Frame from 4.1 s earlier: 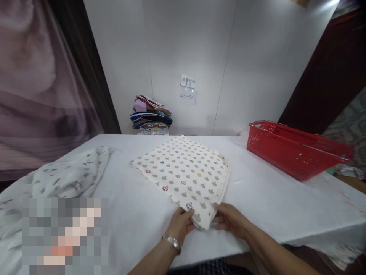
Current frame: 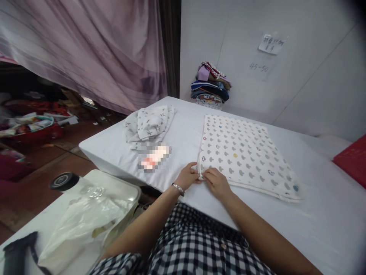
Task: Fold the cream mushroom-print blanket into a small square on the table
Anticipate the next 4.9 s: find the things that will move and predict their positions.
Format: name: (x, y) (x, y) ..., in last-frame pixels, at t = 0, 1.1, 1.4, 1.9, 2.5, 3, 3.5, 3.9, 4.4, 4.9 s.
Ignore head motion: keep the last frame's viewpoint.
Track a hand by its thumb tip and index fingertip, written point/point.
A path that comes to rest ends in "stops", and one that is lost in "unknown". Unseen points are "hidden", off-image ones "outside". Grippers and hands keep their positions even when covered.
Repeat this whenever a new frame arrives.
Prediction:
left hand: (202, 176)/(198, 164) (216, 175)/(217, 173) (221, 175)/(219, 176) (219, 181)/(220, 177) (216, 174)/(221, 174) (215, 174)/(218, 177) (221, 178)/(219, 179) (221, 175)/(219, 177) (218, 178)/(218, 179) (220, 180)/(218, 184)
right hand: (205, 177)/(200, 176) (246, 183)/(241, 180) (248, 181)/(241, 180) (245, 187)/(240, 183) (250, 182)/(243, 176) (246, 183)/(242, 183) (244, 184)/(240, 181) (243, 181)/(239, 179) (247, 187)/(242, 187) (243, 189)/(240, 188)

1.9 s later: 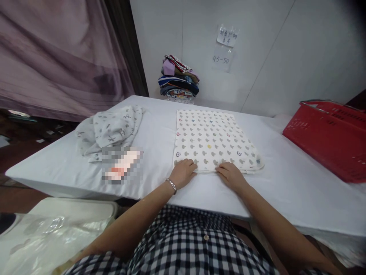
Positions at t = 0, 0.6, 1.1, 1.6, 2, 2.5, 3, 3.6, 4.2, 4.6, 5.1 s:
left hand: (195, 174)/(196, 170) (192, 168)/(197, 166) (191, 168)/(195, 170) (197, 171)/(196, 172) (197, 168)/(196, 169) (194, 171)/(195, 172) (195, 172)/(195, 177) (197, 173)/(197, 173) (200, 173)/(200, 176) (199, 171)/(198, 174) (203, 174)/(204, 173)

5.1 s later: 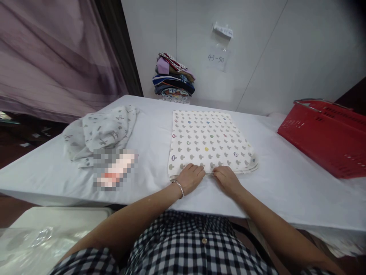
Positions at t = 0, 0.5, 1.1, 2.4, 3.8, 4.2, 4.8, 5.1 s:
cream mushroom-print blanket: (208, 141) (205, 141) (203, 140) (203, 140) (203, 147) (205, 145) stops
left hand: (202, 176)/(202, 175) (203, 174)/(204, 175) (201, 173)/(205, 174) (204, 173)/(204, 174) (176, 180)/(192, 174) (226, 159)/(224, 158) (240, 142)/(239, 145) (242, 142)/(240, 145)
right hand: (216, 175)/(213, 177) (219, 175)/(214, 173) (265, 162)/(263, 163) (253, 164)/(256, 164) (252, 175)/(257, 179) (249, 158)/(248, 158) (245, 161)/(244, 157) (247, 146)/(245, 149)

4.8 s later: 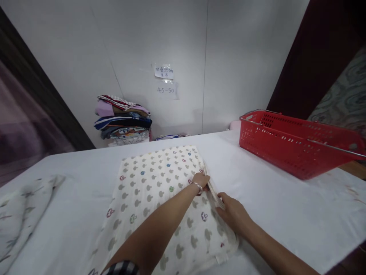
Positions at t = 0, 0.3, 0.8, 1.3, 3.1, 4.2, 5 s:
cream mushroom-print blanket: (165, 200) (165, 200) (165, 199) (165, 199) (170, 190) (173, 192) (175, 196)
right hand: (219, 210)/(217, 201) (215, 186)/(216, 187) (215, 180)/(214, 182) (216, 178)/(215, 182) (193, 149)/(192, 146) (199, 146)/(197, 145) (193, 162)/(194, 156)

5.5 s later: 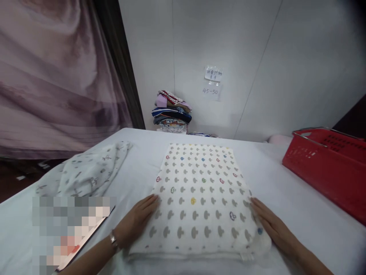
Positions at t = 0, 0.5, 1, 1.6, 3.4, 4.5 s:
cream mushroom-print blanket: (200, 192) (198, 194) (200, 195) (200, 197) (203, 174) (201, 174)
left hand: (150, 213)/(160, 203) (125, 237)/(149, 224) (133, 244)/(155, 230) (126, 244)/(147, 239) unknown
right hand: (259, 217)/(250, 202) (271, 243)/(256, 223) (266, 234)/(255, 220) (277, 249)/(265, 227) (236, 162)/(237, 163) (230, 155)/(234, 155)

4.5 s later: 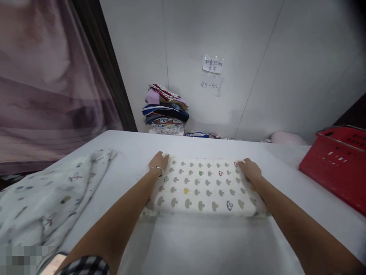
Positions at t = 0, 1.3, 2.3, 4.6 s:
cream mushroom-print blanket: (204, 186) (211, 187) (198, 212) (204, 202)
right hand: (239, 162)/(242, 161) (254, 194)/(258, 188) outside (251, 214)/(245, 210)

